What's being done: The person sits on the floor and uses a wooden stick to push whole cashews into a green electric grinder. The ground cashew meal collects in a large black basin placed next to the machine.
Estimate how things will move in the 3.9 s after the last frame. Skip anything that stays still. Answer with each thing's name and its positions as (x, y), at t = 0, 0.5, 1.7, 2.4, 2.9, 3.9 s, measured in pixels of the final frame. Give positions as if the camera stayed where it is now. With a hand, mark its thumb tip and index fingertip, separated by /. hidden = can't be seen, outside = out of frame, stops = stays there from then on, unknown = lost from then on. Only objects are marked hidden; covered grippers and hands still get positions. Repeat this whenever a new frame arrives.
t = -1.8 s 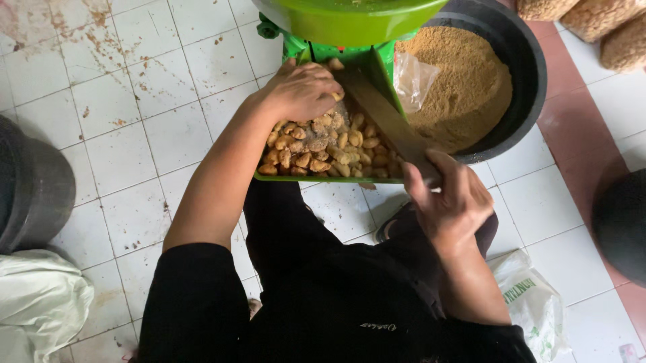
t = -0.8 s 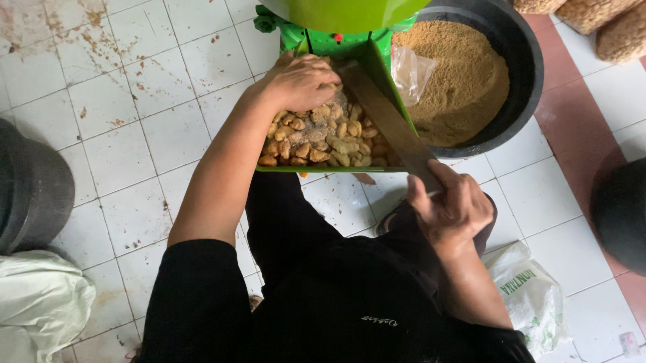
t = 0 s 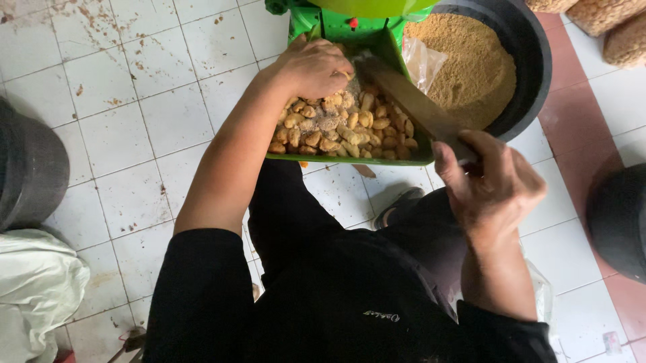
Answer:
flat wooden stick: (416, 107) (394, 106) (519, 134) (407, 76) (393, 67) (407, 87)
left hand: (337, 80)/(346, 72) (343, 81)/(351, 71) (325, 81)/(337, 72) (314, 105)/(320, 90) (314, 107)/(321, 91) (306, 108)/(316, 91)
right hand: (442, 148)/(469, 139) (390, 157)/(419, 139) (588, 162)/(563, 164) (442, 79)/(436, 88) (405, 61)/(396, 68) (447, 104)/(445, 108)

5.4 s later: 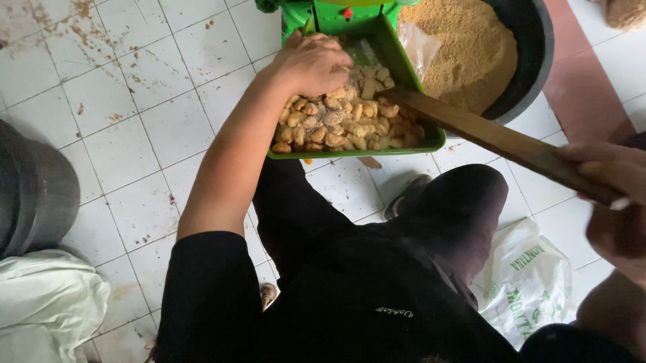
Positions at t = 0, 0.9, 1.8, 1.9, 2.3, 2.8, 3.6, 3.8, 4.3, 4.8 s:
flat wooden stick: (490, 136) (402, 95) (398, 83) (399, 81) (390, 85) (485, 126) (403, 96) (392, 85) (401, 97) (435, 106)
right hand: (597, 178)/(603, 162) (453, 135)/(450, 131) (417, 127)/(434, 116) (417, 126)/(432, 118) (407, 130)/(419, 117) (549, 169)/(565, 160) (430, 133)/(442, 127) (421, 134)/(433, 126) (425, 131)/(436, 121) (487, 151)/(503, 148)

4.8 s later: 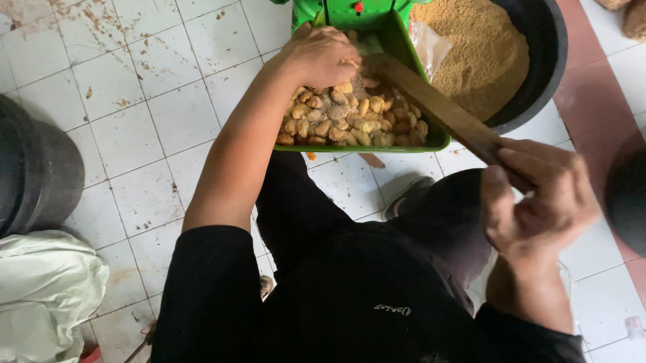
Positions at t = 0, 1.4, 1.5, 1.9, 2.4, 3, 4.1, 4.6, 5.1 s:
flat wooden stick: (444, 114) (420, 108) (411, 97) (413, 95) (423, 114) (435, 128) (426, 107) (421, 107) (431, 109)
right hand: (495, 163)/(511, 161) (440, 145)/(447, 141) (433, 143)/(441, 136) (441, 147)/(451, 137) (449, 161)/(462, 158) (457, 171)/(473, 171) (442, 146)/(459, 144) (447, 155)/(463, 152) (447, 156)/(466, 153)

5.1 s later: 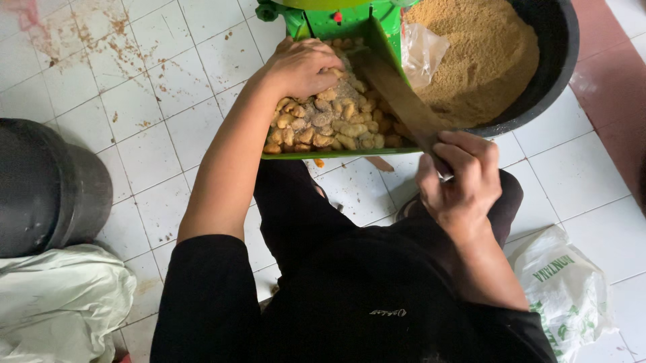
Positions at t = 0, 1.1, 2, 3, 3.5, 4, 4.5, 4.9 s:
flat wooden stick: (402, 106) (503, 94) (485, 92) (509, 97) (446, 80) (401, 67) (465, 85) (407, 70)
left hand: (332, 79)/(339, 71) (327, 81)/(334, 73) (327, 82)/(336, 71) (320, 81)/(326, 69) (325, 97)/(336, 83) (325, 115)/(333, 100) stops
right hand: (424, 151)/(440, 146) (552, 154)/(536, 155) (543, 139)/(529, 141) (562, 134)/(545, 137) (501, 91)/(492, 97) (419, 55)/(414, 61) (522, 79)/(521, 87) (432, 66)/(429, 71)

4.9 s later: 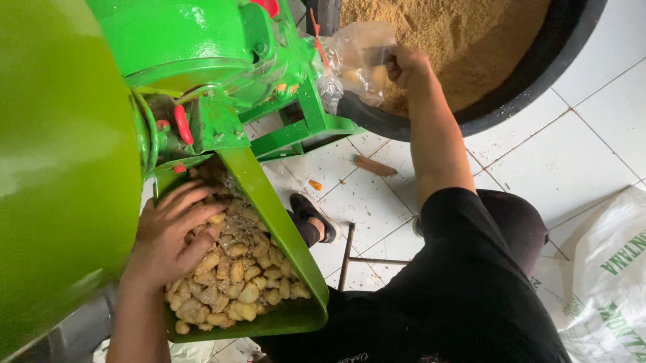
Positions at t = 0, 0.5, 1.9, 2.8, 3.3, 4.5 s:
flat wooden stick: (353, 57) (519, 38) (234, 334) (203, 333) (204, 332) (206, 285)
left hand: (211, 233)/(220, 207) (208, 221)/(217, 194) (231, 175)/(233, 143) (233, 175)/(234, 144) (223, 184)/(228, 149) (228, 174)/(229, 140)
right hand: (386, 39)/(383, 48) (609, 7)/(596, 27) outside outside outside (271, 334)/(255, 319)

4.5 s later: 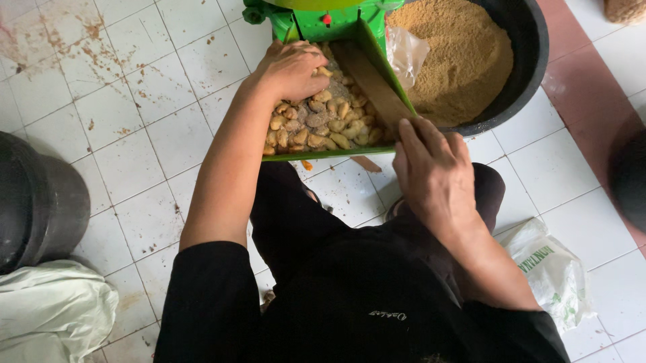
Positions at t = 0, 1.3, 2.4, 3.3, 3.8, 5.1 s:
flat wooden stick: (373, 91) (401, 107) (549, 75) (458, 129) (495, 99) (385, 103)
right hand: (401, 146)/(406, 120) (443, 149)/(443, 133) (613, 155)/(588, 142) (479, 132)/(478, 131) (541, 138)/(530, 134) (418, 156)/(420, 143)

